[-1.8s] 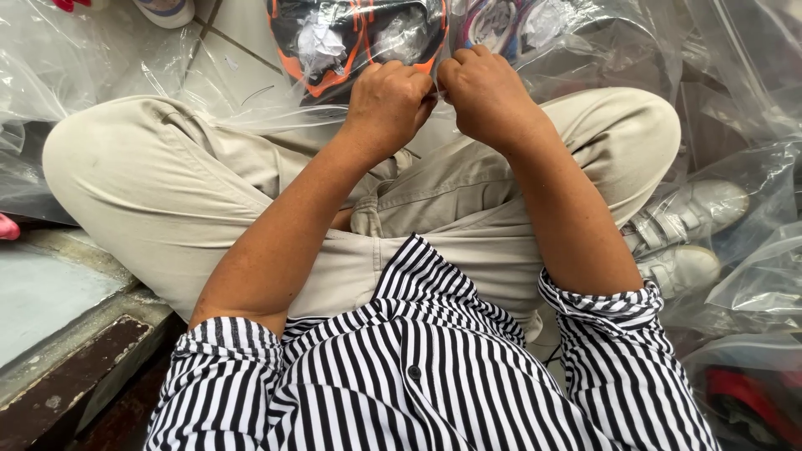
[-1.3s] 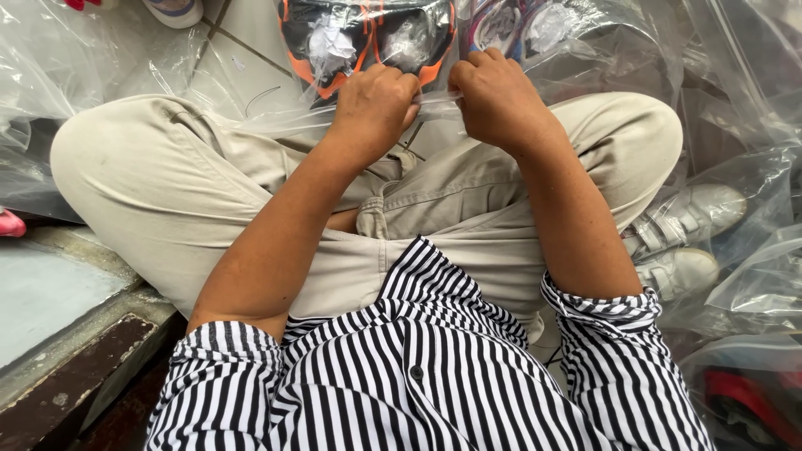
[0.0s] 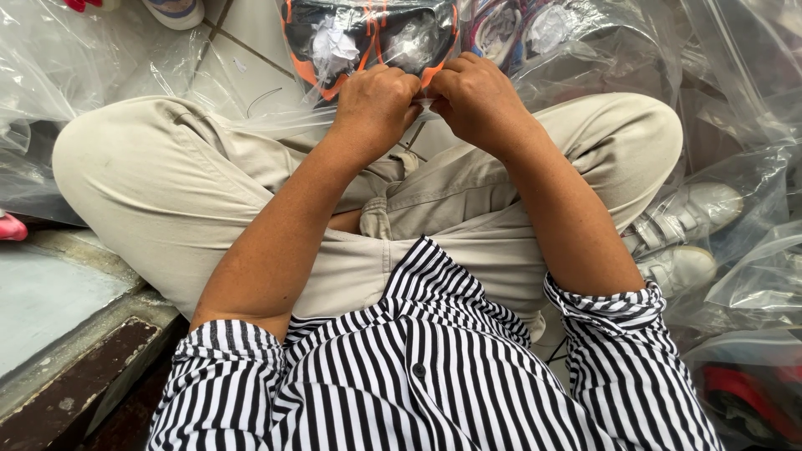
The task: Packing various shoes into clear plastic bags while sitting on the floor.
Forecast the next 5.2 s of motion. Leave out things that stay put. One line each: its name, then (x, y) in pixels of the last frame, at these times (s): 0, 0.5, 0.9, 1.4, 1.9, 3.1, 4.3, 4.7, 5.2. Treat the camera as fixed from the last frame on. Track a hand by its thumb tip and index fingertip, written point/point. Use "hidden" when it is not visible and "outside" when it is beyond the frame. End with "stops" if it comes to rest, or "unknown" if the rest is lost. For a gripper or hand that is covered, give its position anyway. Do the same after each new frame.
left hand: (418, 103)/(404, 103) (417, 94)/(405, 111) (406, 115)/(400, 97) (384, 102)/(385, 110) (390, 94)/(388, 111) (370, 107)/(363, 118) (370, 119)/(359, 123) (372, 120)/(361, 122) (364, 115)/(361, 120)
right hand: (441, 97)/(435, 99) (440, 96)/(437, 100) (442, 94)/(443, 100) (419, 103)/(421, 102) (417, 101)/(424, 105) (403, 96)/(403, 107) (390, 112)/(392, 114) stops

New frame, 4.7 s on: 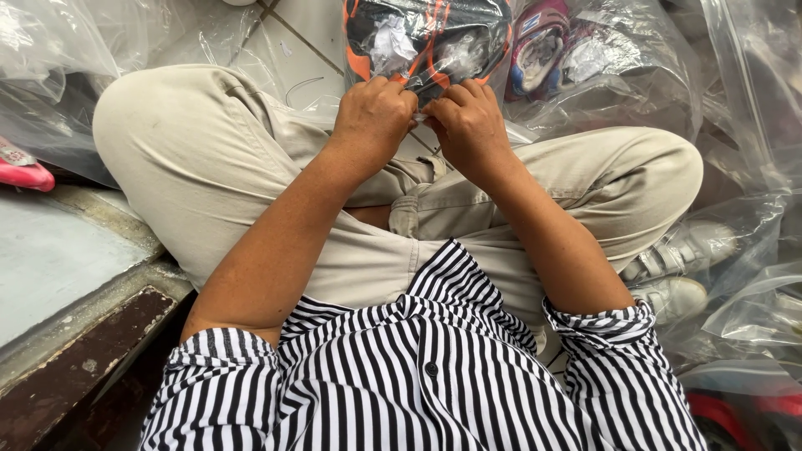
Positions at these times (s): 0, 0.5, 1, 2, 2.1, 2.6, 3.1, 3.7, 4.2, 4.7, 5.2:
left hand: (406, 119)/(398, 119) (400, 113)/(398, 117) (397, 111)/(398, 123) (411, 91)/(404, 117) (395, 107)/(404, 118) (396, 112)/(402, 127) (381, 123)/(397, 122) (382, 116)/(396, 128) (368, 125)/(374, 135) (365, 121)/(375, 136) (373, 127)/(373, 127)
right hand: (425, 112)/(430, 113) (426, 111)/(430, 115) (441, 106)/(435, 119) (443, 125)/(448, 101) (429, 124)/(430, 98) (433, 101)/(437, 119) (448, 100)/(441, 118) (421, 102)/(426, 120) (428, 110)/(432, 124) (413, 108)/(411, 125) (410, 110)/(412, 124)

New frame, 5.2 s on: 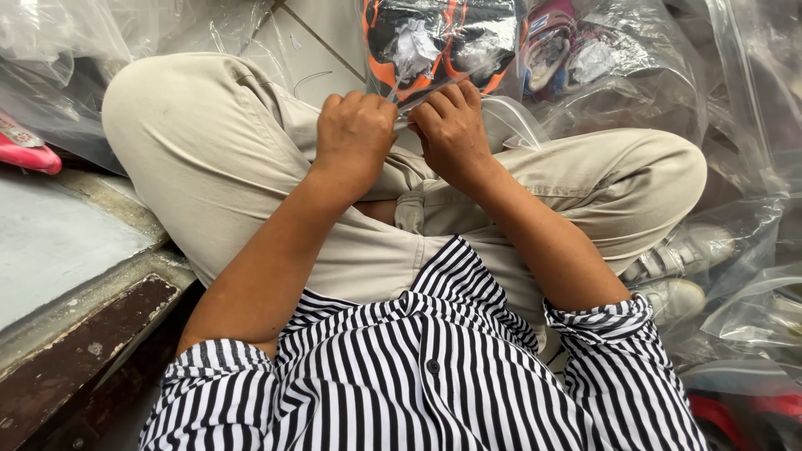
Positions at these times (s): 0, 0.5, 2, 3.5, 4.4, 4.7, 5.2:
clear bag with black and orange shoes: (442, 48) (436, 50) (437, 47) (432, 48) (428, 51) stops
left hand: (380, 127)/(380, 126) (361, 116)/(365, 130) (359, 121)/(353, 130) (352, 125)/(350, 111) (343, 119)/(341, 120) (333, 114)/(338, 118) (327, 67)/(333, 81)
right hand: (418, 110)/(420, 124) (387, 116)/(394, 125) (384, 110)/(386, 125) (372, 108)/(376, 115) (364, 111)/(366, 119) (365, 109)/(370, 115) (358, 80)/(362, 81)

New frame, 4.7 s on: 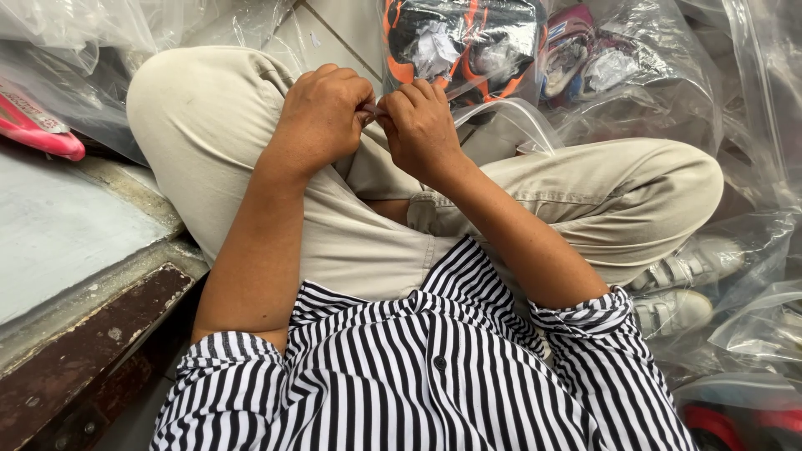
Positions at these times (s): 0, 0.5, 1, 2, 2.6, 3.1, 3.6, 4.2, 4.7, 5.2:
clear bag with black and orange shoes: (462, 50) (462, 44) (449, 44) (459, 20) outside outside outside outside stops
clear plastic zip bag: hidden hidden hidden hidden hidden hidden hidden outside outside (480, 24)
left hand: (354, 111)/(359, 115) (352, 65)/(358, 78) (321, 35)/(323, 55) (416, 73)/(353, 62) outside outside outside outside (332, 32)/outside (377, 27)/(352, 3)
right hand: (386, 107)/(391, 114) (383, 78)/(386, 79) (435, 101)/(447, 111) (435, 106)/(471, 102) (651, 94)/outside outside outside (419, 40)/(421, 7) outside (544, 79)/(546, 68)

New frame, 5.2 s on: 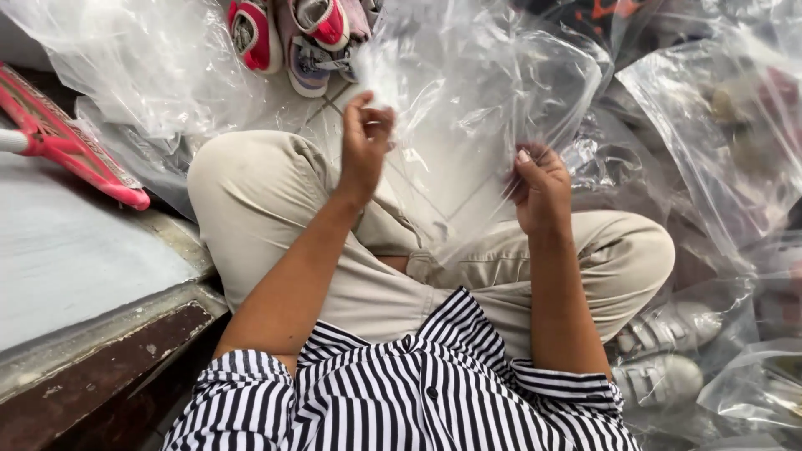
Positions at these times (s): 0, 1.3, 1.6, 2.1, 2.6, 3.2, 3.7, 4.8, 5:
clear plastic zip bag: (470, 113) (504, 137) (521, 124) (454, 116) (449, 111) (482, 83) (437, 105) (437, 117) (446, 116)
white velcro sneaker: outside outside outside outside outside outside outside outside (491, 21)
left hand: (390, 112)/(372, 96) (344, 99)/(337, 76) (372, 62)/(353, 26) (443, 186)/(437, 181) (398, 126)/(411, 118) (429, 139)/(453, 132) (400, 169)/(405, 170) (395, 180)/(400, 190) (415, 168)/(407, 172)
right hand: (523, 154)/(524, 146) (626, 153)/(632, 155) (560, 178)/(573, 172) (482, 183)/(478, 182) (471, 184)/(470, 192) (452, 123)/(451, 84) (403, 186)/(396, 180) outside (544, 31)/(545, 9)

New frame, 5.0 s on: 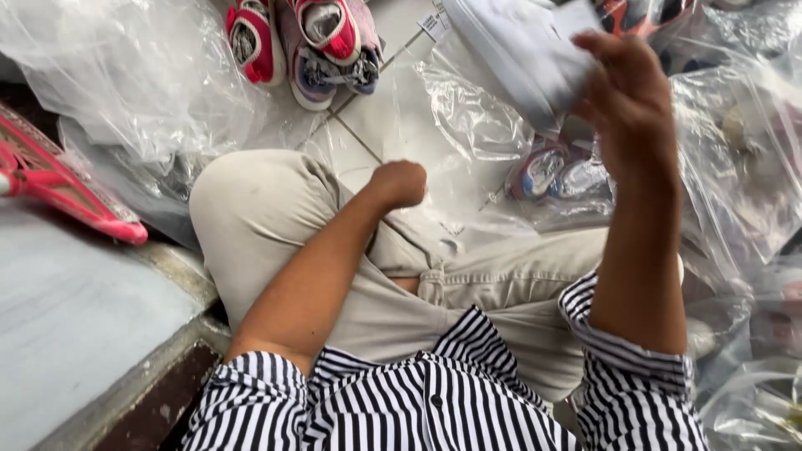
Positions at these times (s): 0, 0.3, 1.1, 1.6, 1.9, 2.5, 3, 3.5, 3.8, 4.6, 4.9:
clear plastic zip bag: (457, 132) (455, 127) (489, 144) (502, 187) (471, 160) (476, 137) (471, 128) (477, 132) (469, 125) (458, 118) (452, 128)
white velcro sneaker: (526, 53) (595, 244) (585, 310) (478, 180) (471, 155) (469, 123) (464, 130) (469, 111) stops
left hand: (424, 186)/(414, 189) (431, 153)/(432, 151) (458, 185)/(466, 171) (505, 257)/(523, 244) (482, 235)/(480, 225) (463, 175)/(470, 167) (461, 162)/(465, 158) (467, 177)/(469, 178) (466, 194)/(461, 194) (457, 203)/(459, 195) (461, 205)/(470, 182)
right hand: (585, 70)/(586, 44) (690, 316)/(714, 297) (664, 356)/(661, 347) (499, 237)/(496, 217) (493, 226)/(495, 206) (460, 228)/(473, 213) (461, 237)/(475, 234) (466, 238)/(478, 217) (464, 152)/(456, 149) (391, 11)/outside (447, 1)/outside

